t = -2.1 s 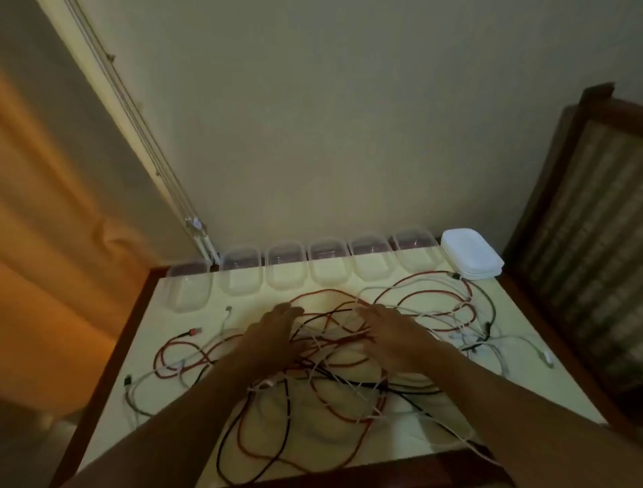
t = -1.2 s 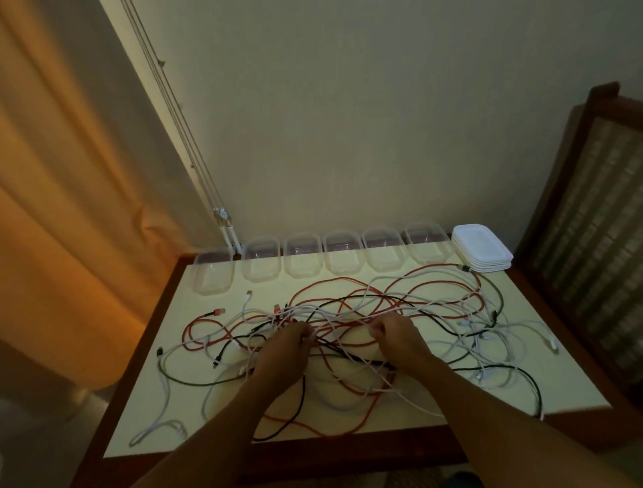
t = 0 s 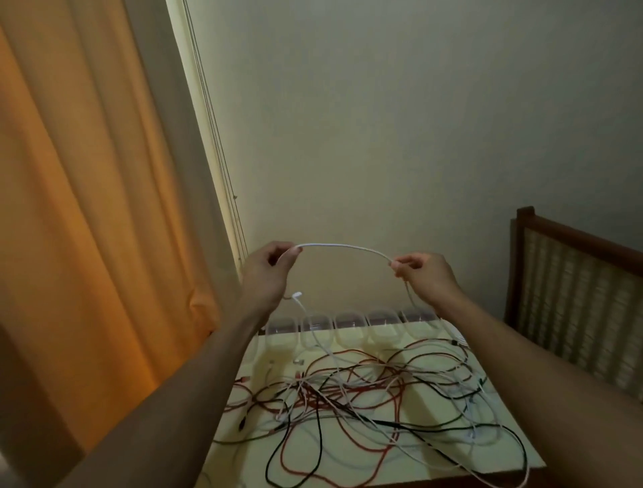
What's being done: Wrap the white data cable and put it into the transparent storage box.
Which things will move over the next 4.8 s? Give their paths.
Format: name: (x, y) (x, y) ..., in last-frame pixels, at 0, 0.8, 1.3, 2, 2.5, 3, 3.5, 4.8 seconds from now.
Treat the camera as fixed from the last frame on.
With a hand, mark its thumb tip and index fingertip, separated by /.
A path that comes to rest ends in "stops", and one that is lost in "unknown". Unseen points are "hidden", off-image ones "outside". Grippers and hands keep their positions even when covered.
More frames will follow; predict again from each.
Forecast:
white data cable: (347, 247) (338, 270) (340, 282) (330, 313) (330, 304) (348, 308) (365, 312) (354, 346)
left hand: (294, 246)/(300, 246) (308, 285)/(317, 293) (309, 298)/(319, 304) (288, 262)/(303, 276) (282, 254)/(297, 244) (319, 304)/(330, 310) (359, 317)/(380, 335) (341, 354)/(339, 369)
right hand: (393, 263)/(390, 262) (364, 260)/(357, 264) (365, 284)/(358, 284) (350, 339)/(343, 345) (358, 344)/(346, 342) (365, 309)/(359, 308) (375, 283)/(373, 282) (360, 341)/(359, 344)

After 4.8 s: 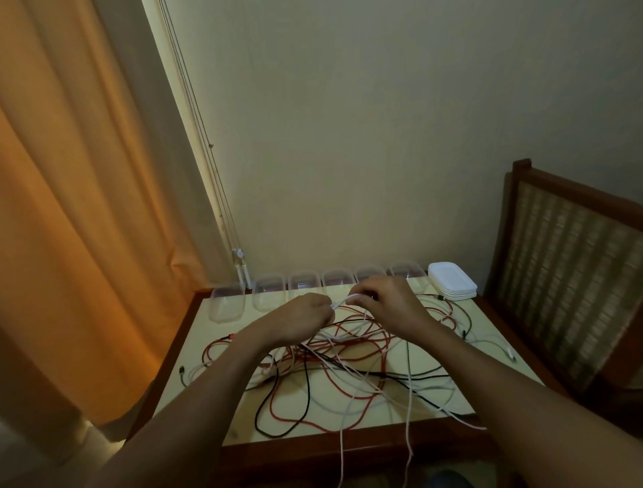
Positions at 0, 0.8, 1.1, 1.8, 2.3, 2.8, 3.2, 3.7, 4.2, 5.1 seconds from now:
white data cable: (342, 301) (307, 286) (333, 309) (330, 285) (314, 232) (414, 233) (371, 157) (463, 440) hidden outside
left hand: (328, 309)/(325, 324) (304, 263)/(318, 257) (331, 307)/(340, 319) (321, 278)/(353, 279) (316, 242)/(350, 236) (393, 218)/(458, 262) (317, 108)/(469, 37) (439, 405)/(514, 420) unknown
right hand: (348, 296)/(347, 299) (338, 307)/(341, 316) (351, 292)/(351, 289) (348, 299)/(337, 309) (359, 337)/(347, 342) (456, 149)/(445, 128) (452, 301)/(408, 303) outside outside/(518, 470) outside

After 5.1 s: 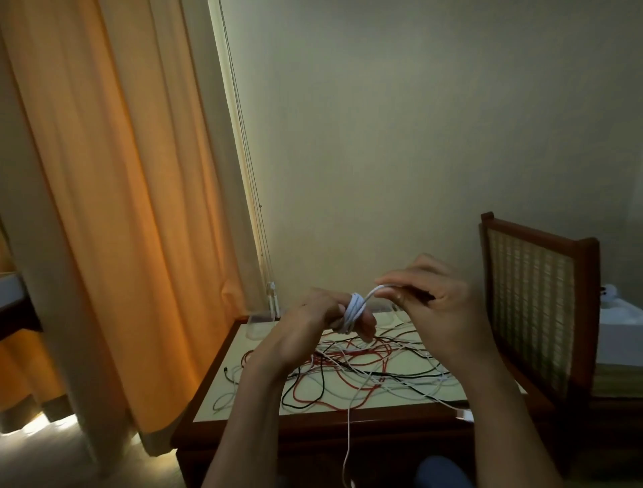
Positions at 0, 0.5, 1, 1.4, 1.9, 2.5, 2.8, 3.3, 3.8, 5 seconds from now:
white data cable: (352, 312) (343, 301) (319, 271) (349, 326) (353, 305) (364, 294) (362, 297) (344, 308) (322, 302) (352, 311)
left hand: (343, 305)/(372, 330) (326, 288)/(366, 310) (316, 287)/(334, 262) (357, 342)/(366, 343) (340, 292)/(349, 315) (357, 292)/(371, 319) (351, 289)/(368, 307) (322, 290)/(343, 301) (304, 284)/(321, 295) (341, 297)/(356, 302)
right hand: (383, 289)/(374, 277) (367, 295)/(357, 285) (357, 323)/(351, 318) (389, 292)/(376, 286) (371, 306)/(348, 321) (372, 306)/(359, 312) (372, 310)/(360, 308) (378, 305)/(361, 313) (373, 337)/(367, 345) (345, 328)/(344, 302)

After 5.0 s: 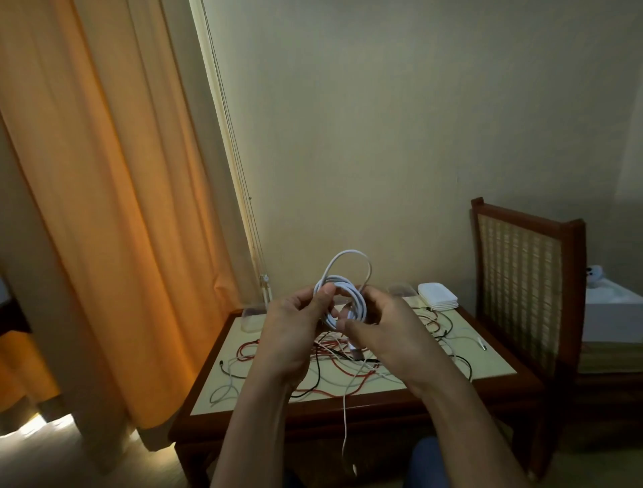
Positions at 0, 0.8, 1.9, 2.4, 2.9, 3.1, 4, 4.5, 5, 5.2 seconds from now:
white data cable: (342, 299) (331, 295) (351, 303) (351, 306) (352, 302) (355, 302) (350, 293) (322, 289) stops
left hand: (330, 285)/(346, 290) (321, 286)/(333, 288) (336, 293)/(360, 299) (339, 288)/(359, 290) (343, 285)/(360, 285) (345, 286)/(362, 285) (336, 287)/(353, 283) (311, 288)/(322, 288) (312, 285)/(320, 286) (316, 286)/(321, 287)
right hand: (335, 316)/(333, 290) (426, 271)/(418, 264) (375, 286)/(367, 291) (373, 289)/(349, 306) (374, 290)/(357, 297) (374, 286)/(357, 294) (340, 313)/(333, 297) (398, 277)/(388, 271) (380, 303)/(371, 296) (369, 305)/(360, 294)

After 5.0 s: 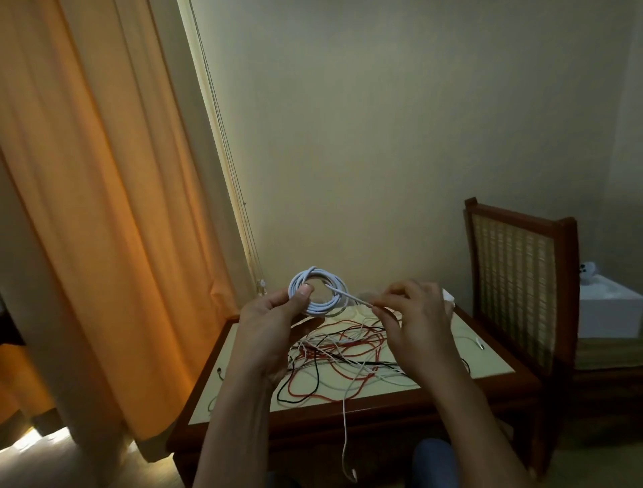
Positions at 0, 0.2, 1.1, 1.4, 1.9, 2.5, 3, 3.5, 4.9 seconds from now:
white data cable: (318, 291) (319, 289) (348, 289) (340, 285) (352, 305) (342, 295) (346, 298) (332, 301) (347, 303)
left hand: (307, 290)/(315, 291) (311, 291)/(316, 292) (337, 289)/(351, 295) (334, 291)/(343, 290) (338, 298)/(351, 306) (331, 300)/(343, 303) (341, 292)/(342, 290) (309, 292)/(320, 288) (332, 307)/(335, 294)
right hand: (375, 306)/(367, 300) (365, 309)/(356, 298) (371, 288)/(363, 288) (370, 286)/(350, 293) (368, 290)/(344, 305) (361, 292)/(368, 276) (363, 293)/(359, 288) (368, 289)/(365, 286) (358, 310)/(359, 288)

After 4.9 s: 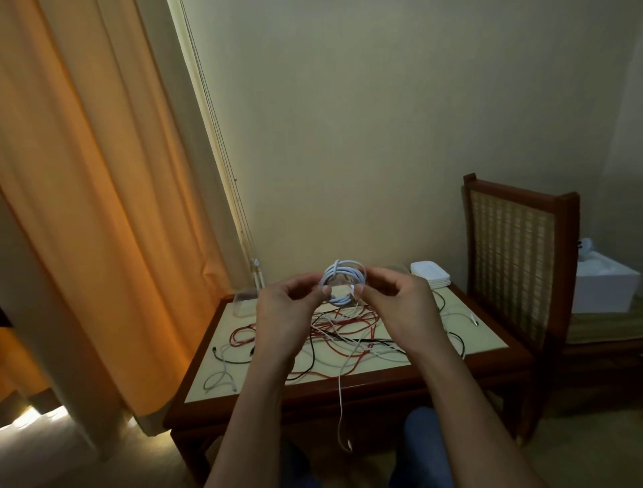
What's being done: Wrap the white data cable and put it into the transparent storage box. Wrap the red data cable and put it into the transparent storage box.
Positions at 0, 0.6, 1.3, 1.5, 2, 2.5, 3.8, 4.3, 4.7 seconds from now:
white data cable: (344, 282) (294, 304) (246, 286) (246, 288) (247, 299) stops
red data cable: (345, 329) (345, 329) (345, 329) (345, 329) (345, 329) (345, 329) (256, 206) (273, 153) (276, 118)
left hand: (328, 286)/(330, 273) (283, 307)/(284, 305) (240, 289)/(239, 287) (240, 291)/(238, 290) (239, 300)/(239, 300) (240, 303)/(240, 302) (255, 233)/(260, 232) (260, 199)/(266, 202) (240, 164)/(246, 170)
right hand: (355, 288)/(356, 266) (299, 301)/(304, 295) (251, 286)/(254, 286) (254, 288)/(252, 285) (258, 292)/(257, 295) (257, 296)/(255, 298) (277, 219)/(272, 216) (318, 153)/(318, 150) (351, 117)/(352, 113)

